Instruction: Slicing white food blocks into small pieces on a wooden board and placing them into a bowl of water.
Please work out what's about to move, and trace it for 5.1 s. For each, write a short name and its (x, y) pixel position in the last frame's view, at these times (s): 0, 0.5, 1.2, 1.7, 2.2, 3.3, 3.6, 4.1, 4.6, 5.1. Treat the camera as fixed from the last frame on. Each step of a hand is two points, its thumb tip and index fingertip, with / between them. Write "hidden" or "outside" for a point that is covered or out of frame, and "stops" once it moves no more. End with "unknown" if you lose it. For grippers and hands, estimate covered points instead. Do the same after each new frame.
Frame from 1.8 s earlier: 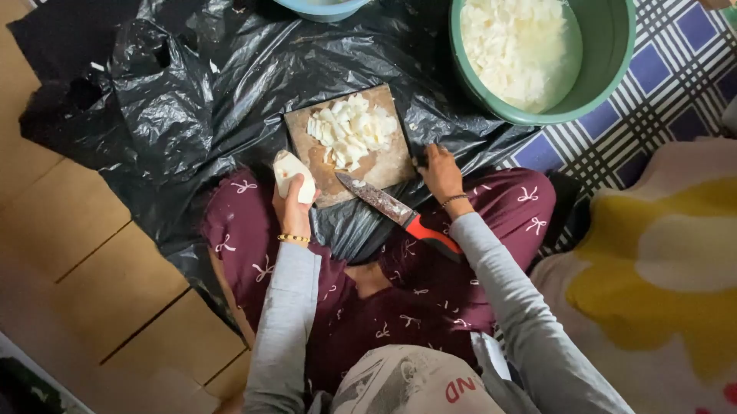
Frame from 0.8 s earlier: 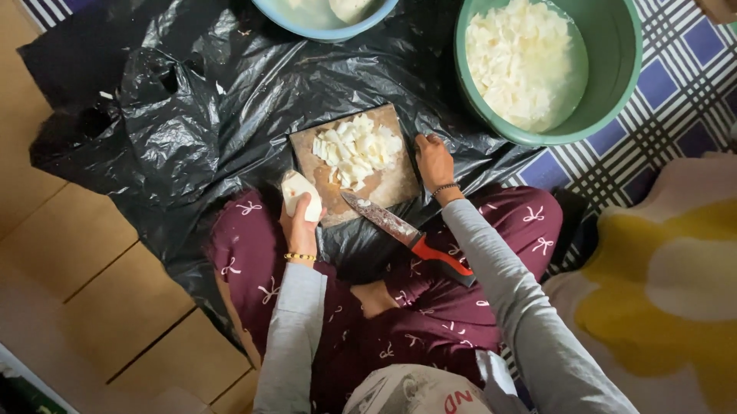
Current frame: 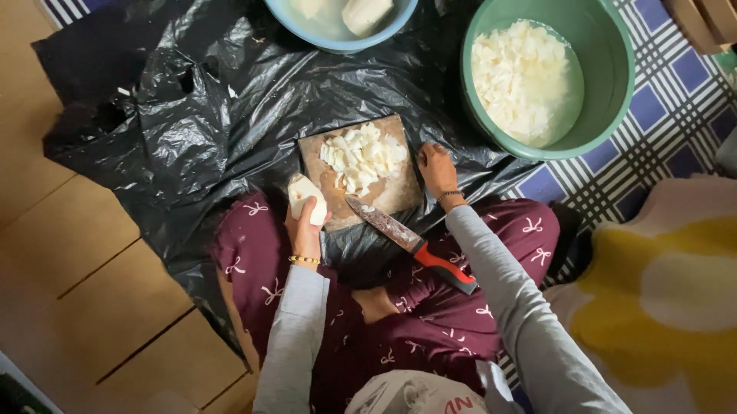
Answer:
peeled white cassava chunk: (306, 198) (309, 195) (314, 193) (330, 199) (335, 197) stops
small black plastic bag: (161, 127) (161, 127) (161, 127) (161, 127) (194, 140) (175, 140) (166, 146) (158, 145) stops
left hand: (315, 194)/(301, 190) (317, 194)/(304, 190) (319, 197)/(316, 186) (334, 198)/(327, 193) (342, 200)/(340, 189) (349, 199)/(334, 193) stops
right hand: (419, 158)/(423, 156) (420, 163)/(422, 157) (383, 14)/(387, 2) (259, 73)/(259, 69) (264, 94)/(262, 90) (226, 137)/(229, 132) (191, 109)/(185, 112) (145, 99)/(129, 69) (160, 89)/(154, 81) (168, 94)/(155, 87)

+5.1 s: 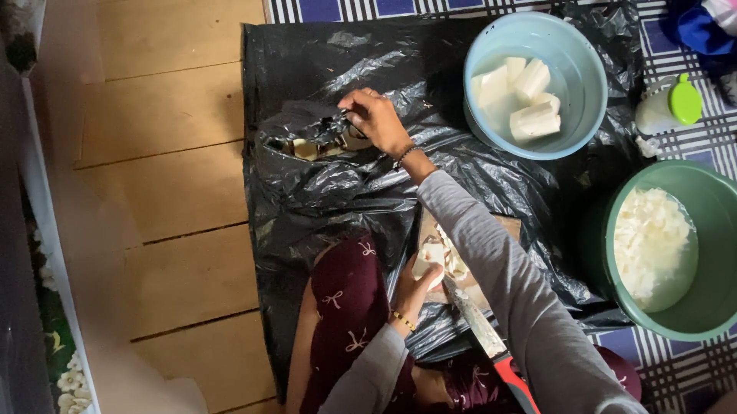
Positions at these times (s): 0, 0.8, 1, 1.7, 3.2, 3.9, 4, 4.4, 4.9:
peeled white cassava chunk: (430, 260) (430, 261) (430, 262) (411, 252) (417, 264) stops
red-handled kitchen knife: (494, 346) (494, 346) (494, 346) (494, 346) (462, 311) (445, 277) (445, 268) (452, 299) (446, 266)
small black plastic bag: (320, 155) (318, 157) (319, 158) (328, 134) stops
left hand: (443, 266)/(425, 252) (445, 266)/(427, 252) (444, 266)/(428, 252) (421, 253)/(403, 243) (429, 285)/(405, 252) (415, 277)/(412, 256) (413, 278)/(411, 254) (416, 282)/(411, 261) (415, 278)/(414, 251)
right hand: (348, 118)/(344, 110) (346, 112)/(346, 112) (350, 118)/(349, 111) (484, 275)/(494, 257) (458, 339)/(462, 320) (440, 303)/(448, 288) (440, 293)/(445, 285) (446, 327)/(451, 318) (439, 290)/(444, 286)

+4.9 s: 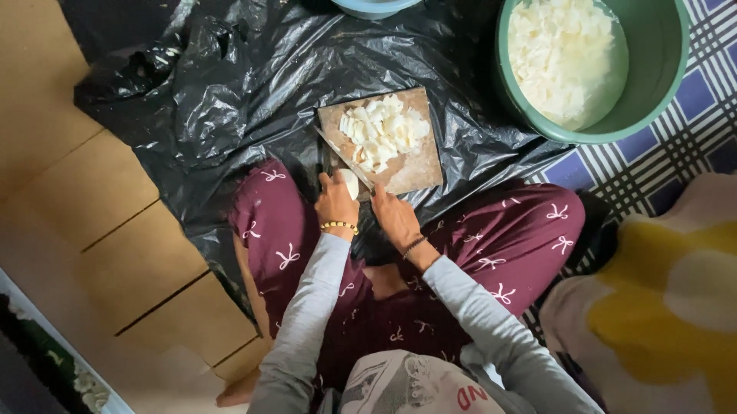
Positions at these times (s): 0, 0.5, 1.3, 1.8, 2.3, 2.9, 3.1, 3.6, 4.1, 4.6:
red-handled kitchen knife: (360, 175) (365, 195) (366, 199) (354, 169) (365, 200) (358, 179) (367, 205) (354, 182) (363, 198) (354, 186)
right hand: (374, 199)/(378, 194) (379, 220)/(382, 209) (379, 225)/(384, 217) (367, 191)/(371, 180) (377, 225)/(383, 219) (370, 201)/(375, 195) (384, 234)/(386, 223) (369, 207)/(373, 201) (379, 222)/(382, 213) (369, 210)/(372, 204)

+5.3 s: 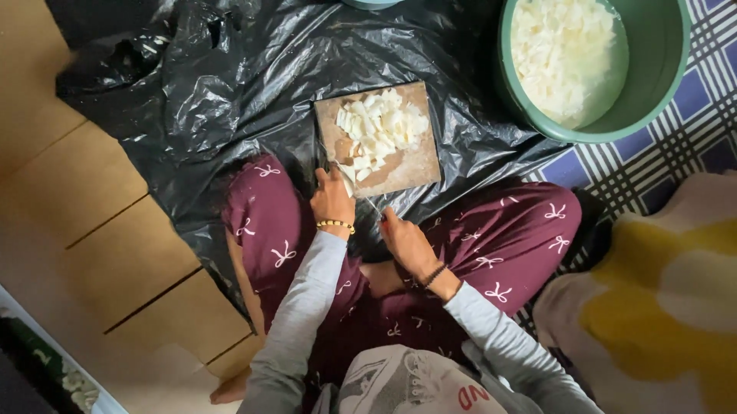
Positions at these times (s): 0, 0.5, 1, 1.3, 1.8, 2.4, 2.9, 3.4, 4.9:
red-handled kitchen knife: (370, 204) (351, 175) (354, 169) (360, 176) (384, 171) (375, 179) (367, 195) (355, 180) (354, 169)
right hand: (383, 229)/(387, 219) (368, 200)/(371, 193) (367, 194)/(372, 189) (372, 199)/(379, 194) (397, 198)/(403, 188) (393, 205)/(394, 194) (388, 223)/(387, 212) (372, 203)/(375, 198) (367, 190)/(370, 178)

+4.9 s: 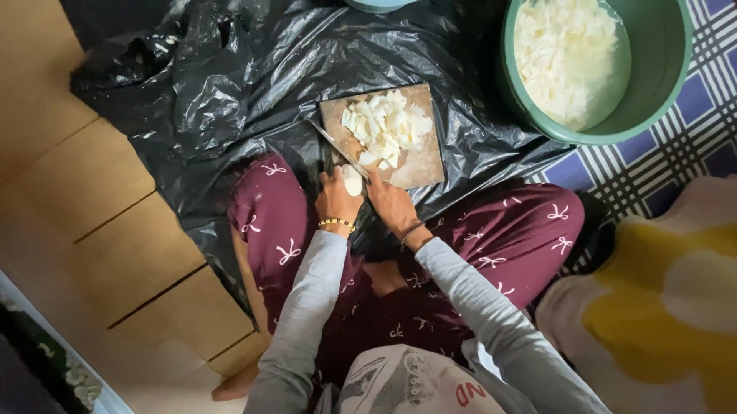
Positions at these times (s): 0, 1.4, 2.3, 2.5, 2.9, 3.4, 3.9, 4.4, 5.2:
red-handled kitchen knife: (357, 167) (368, 192) (372, 198) (369, 191) (358, 168) (372, 197) (355, 169) (375, 198) (364, 179)
right hand: (369, 188)/(373, 176) (385, 218)/(386, 207) (391, 224)/(392, 216) (386, 216)/(388, 209) (372, 192)/(376, 186) (388, 224)/(390, 216) (371, 194)/(374, 190) (392, 223)/(395, 215) (377, 201)/(381, 196)

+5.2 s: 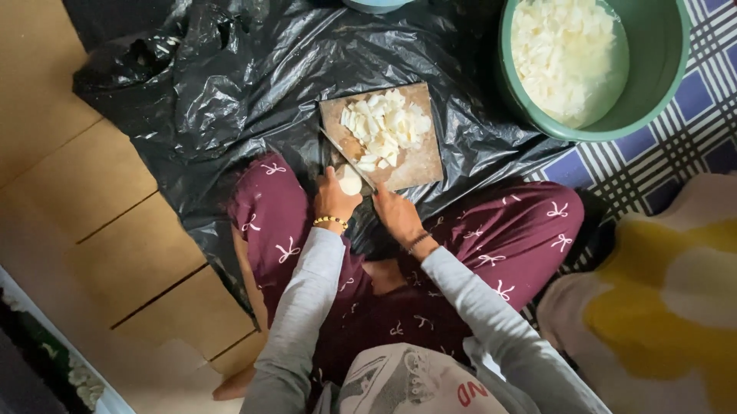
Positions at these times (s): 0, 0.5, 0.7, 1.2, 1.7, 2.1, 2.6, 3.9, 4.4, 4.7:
peeled white cassava chunk: (349, 181) (348, 182) (349, 181) (344, 173) (332, 170) (351, 178) stops
red-handled kitchen knife: (363, 176) (367, 191) (357, 171) (373, 187) (365, 191) (381, 176) (372, 189) (363, 177) (367, 193) (358, 173)
left hand: (354, 195)/(335, 171) (352, 195)/(333, 170) (352, 194)/(333, 170) (354, 188)/(330, 167) (344, 183)/(319, 168) (360, 194)/(337, 173) (358, 195)/(336, 173) (360, 195)/(338, 180) stops
right hand: (375, 198)/(379, 194) (382, 216)/(383, 204) (370, 196)/(374, 184) (379, 206)/(386, 199) (375, 216)/(379, 210) (394, 205)/(398, 197) (389, 215)/(390, 206) (376, 201)/(380, 195) (379, 219)/(385, 216) (367, 194)/(375, 194)

